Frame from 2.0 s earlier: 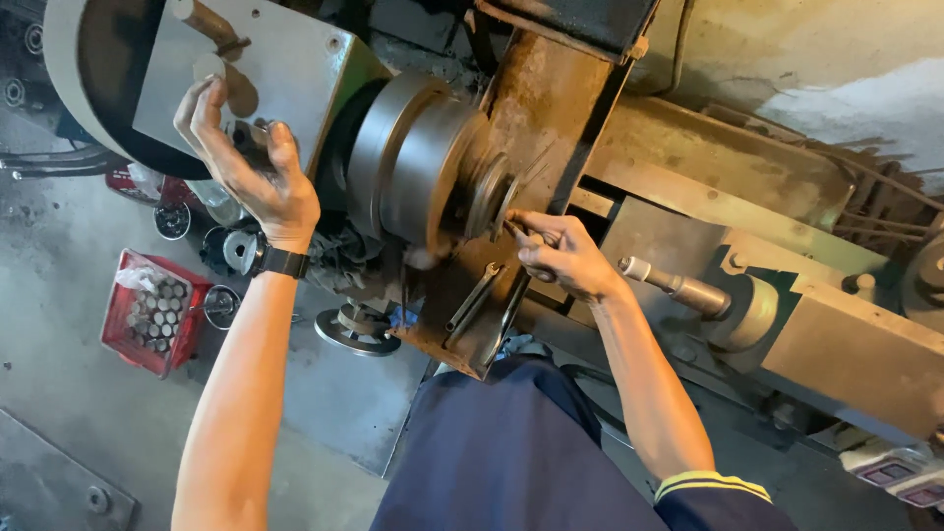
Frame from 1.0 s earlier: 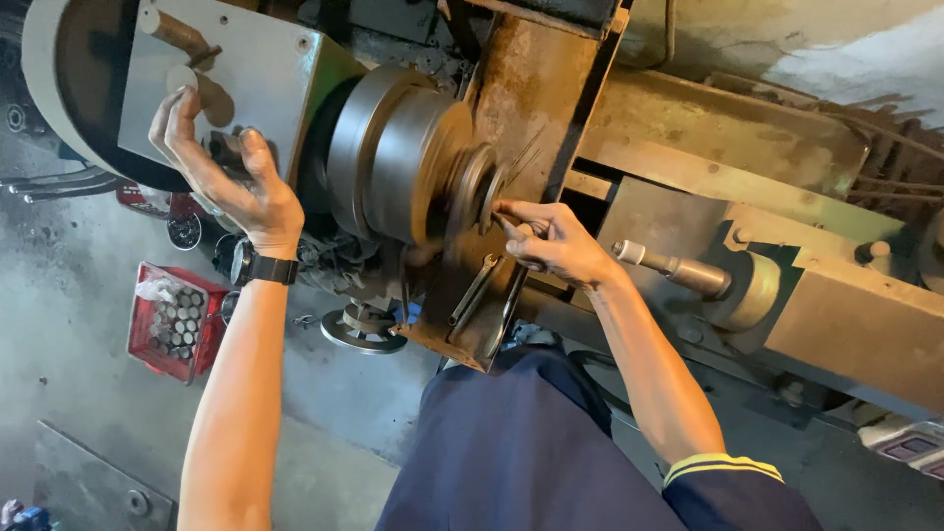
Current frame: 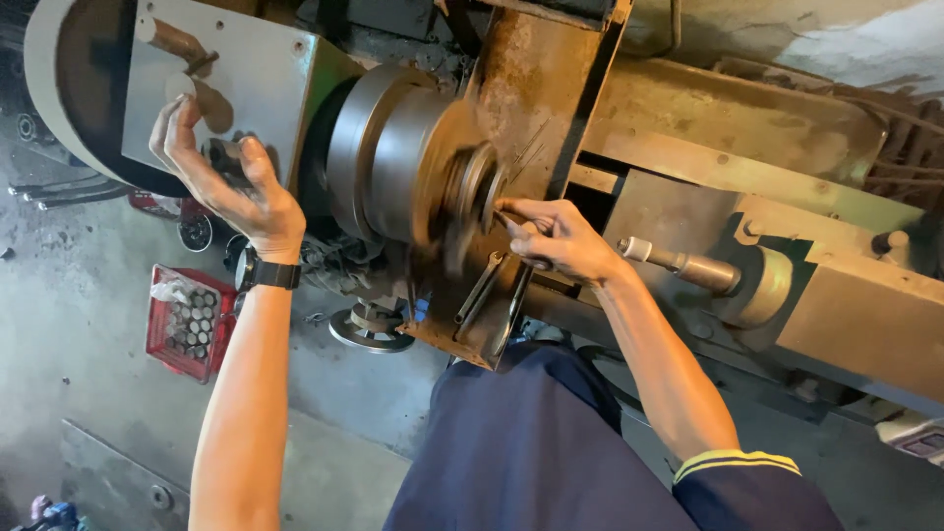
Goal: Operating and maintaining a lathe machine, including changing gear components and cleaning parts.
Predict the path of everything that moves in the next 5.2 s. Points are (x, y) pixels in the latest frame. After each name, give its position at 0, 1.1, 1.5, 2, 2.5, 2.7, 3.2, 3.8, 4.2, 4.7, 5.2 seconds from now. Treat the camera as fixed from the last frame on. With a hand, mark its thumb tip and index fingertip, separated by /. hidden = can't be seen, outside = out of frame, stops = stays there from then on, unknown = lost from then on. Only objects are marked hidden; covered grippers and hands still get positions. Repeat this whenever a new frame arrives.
thin metal hand scraper: (518, 226) (517, 224) (514, 222) (518, 220) (518, 232) (543, 247) (540, 357) (568, 296) (565, 279) (538, 220) (504, 204)
left hand: (249, 141)/(189, 102) (252, 146)/(190, 106) (249, 142)/(191, 103) (248, 139)/(185, 99) (249, 150)/(183, 112) (192, 209)/(135, 178) (488, 366)/(499, 347) (468, 350)/(478, 335) (437, 351)/(445, 333) (187, 215)/(124, 169) (206, 159)/(148, 110)
right hand: (511, 245)/(491, 213) (508, 245)/(489, 209) (506, 247)/(486, 204) (509, 244)/(493, 213) (507, 254)/(491, 213) (534, 279)/(530, 233) (568, 374)/(533, 345) (590, 319)/(571, 313) (584, 302)/(567, 284) (539, 231)/(531, 213) (513, 227)/(498, 201)

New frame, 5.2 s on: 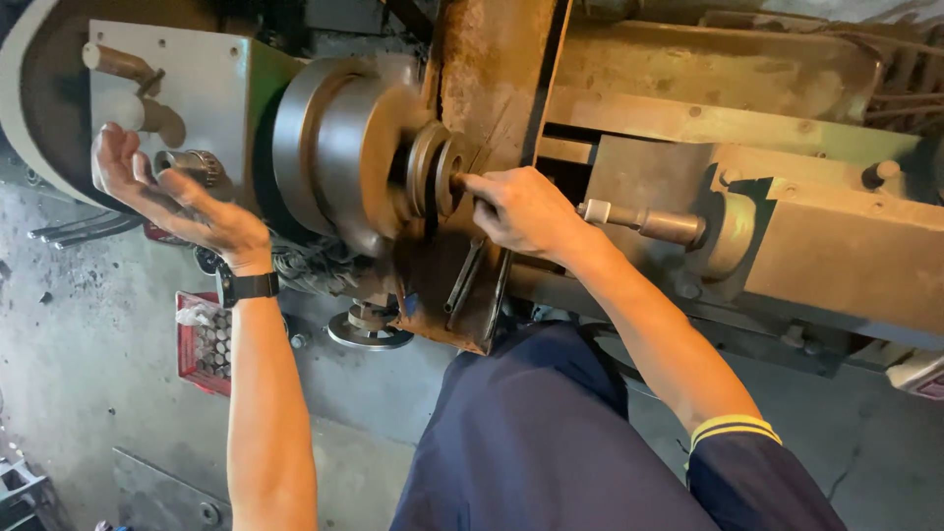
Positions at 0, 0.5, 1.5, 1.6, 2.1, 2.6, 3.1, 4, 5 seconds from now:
thin metal hand scraper: (469, 184) (477, 200) (479, 198) (477, 196) (480, 201) (482, 203) (481, 205) (888, 330) (503, 378)
left hand: (164, 176)/(106, 137) (167, 173)/(113, 131) (175, 165)/(128, 126) (173, 164)/(130, 125) (176, 166)/(125, 127) (179, 169)/(133, 128) (172, 175)/(123, 138) (567, 448)/(576, 440) (469, 429)/(473, 410)
right hand: (481, 207)/(462, 183) (478, 219)/(460, 192) (475, 219)/(454, 193) (474, 220)/(462, 203) (474, 221)/(463, 205) (480, 222)/(481, 215) (479, 230)/(470, 201) (881, 348)/(885, 349) (523, 398)/(518, 392)

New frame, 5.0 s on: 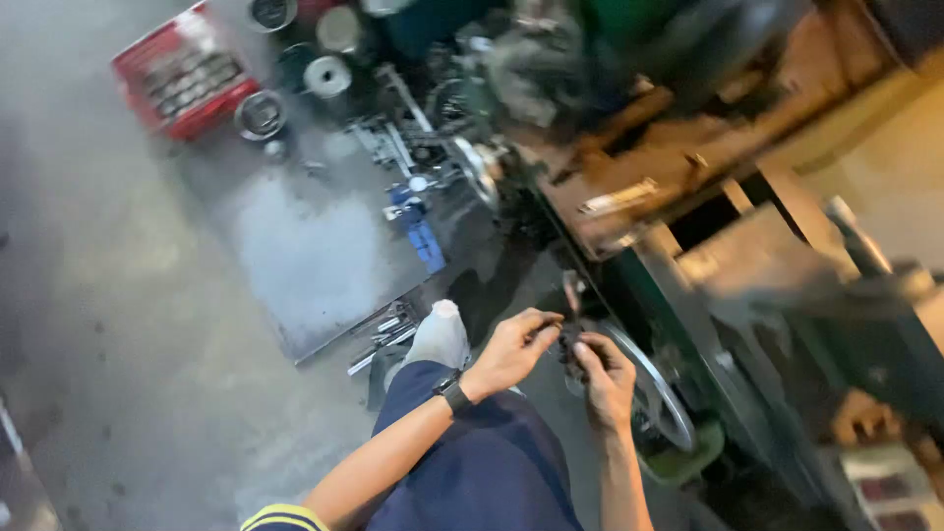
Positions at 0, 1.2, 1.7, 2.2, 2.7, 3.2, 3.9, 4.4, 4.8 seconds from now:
thin metal hand scraper: (574, 322) (303, 94) hidden hidden hidden hidden hidden hidden hidden
dirty grey rag: (534, 66) (534, 66) (534, 66) (534, 66) (511, 58) (397, 141) (448, 210) (690, 330) (677, 256)
left hand: (554, 332)/(560, 322) (304, 98)/(305, 106) (292, 25)/(304, 29) (451, 85)/(455, 76) (514, 47)/(503, 47) (318, 96)/(328, 52) (401, 88)/(413, 84) (635, 333)/(659, 298) (795, 93)/(811, 79)
right hand: (581, 348)/(576, 342) (372, 220)/(374, 220) (361, 217)/(362, 217) (459, 188)/(458, 188) (568, 316)/(555, 312) (508, 249)/(521, 218) (537, 305)/(545, 291) (696, 363)/(766, 317) (698, 232)/(755, 208)

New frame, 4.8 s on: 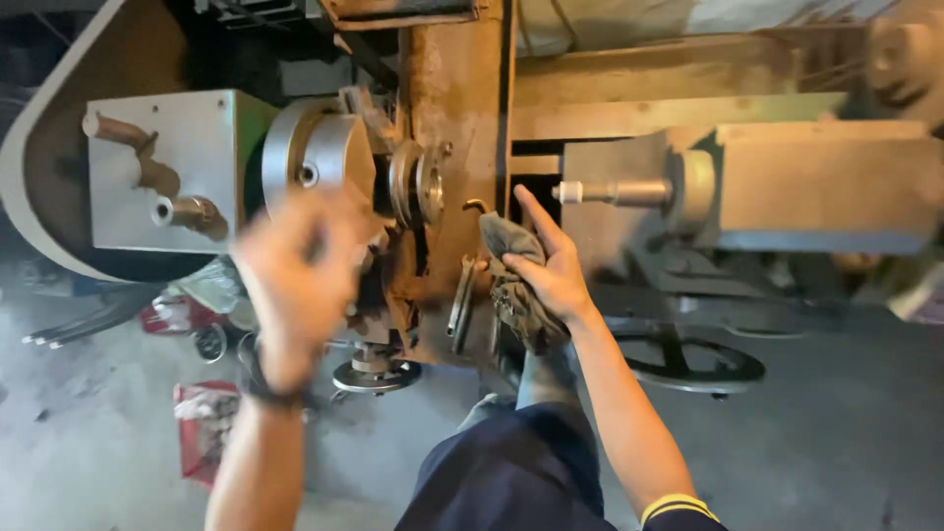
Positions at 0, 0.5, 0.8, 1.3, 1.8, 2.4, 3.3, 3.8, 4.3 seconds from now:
dirty grey rag: (521, 283) (538, 231) (508, 237) (511, 263) (495, 366) (462, 404) (526, 265) (508, 257) (487, 247)
round steel lathe chuck: (325, 170) (357, 163) (360, 179) (355, 177) (355, 177) (355, 177) (355, 177) (357, 188) (348, 189)
left hand: (365, 219)/(361, 201) (338, 107)/(317, 102) (391, 289)/(377, 277) (413, 339)/(412, 325) (456, 389)/(442, 341) (380, 333)/(402, 329) (424, 266)/(417, 241) (357, 101)/(322, 106) (379, 300)/(368, 283)
right hand: (506, 260)/(522, 193) (483, 221)/(477, 141) (487, 221)/(475, 174) (486, 224)/(481, 185) (532, 310)/(513, 272) (598, 440)/(621, 379) (526, 256)/(541, 177) (481, 229)/(470, 156) (469, 225)/(460, 178)

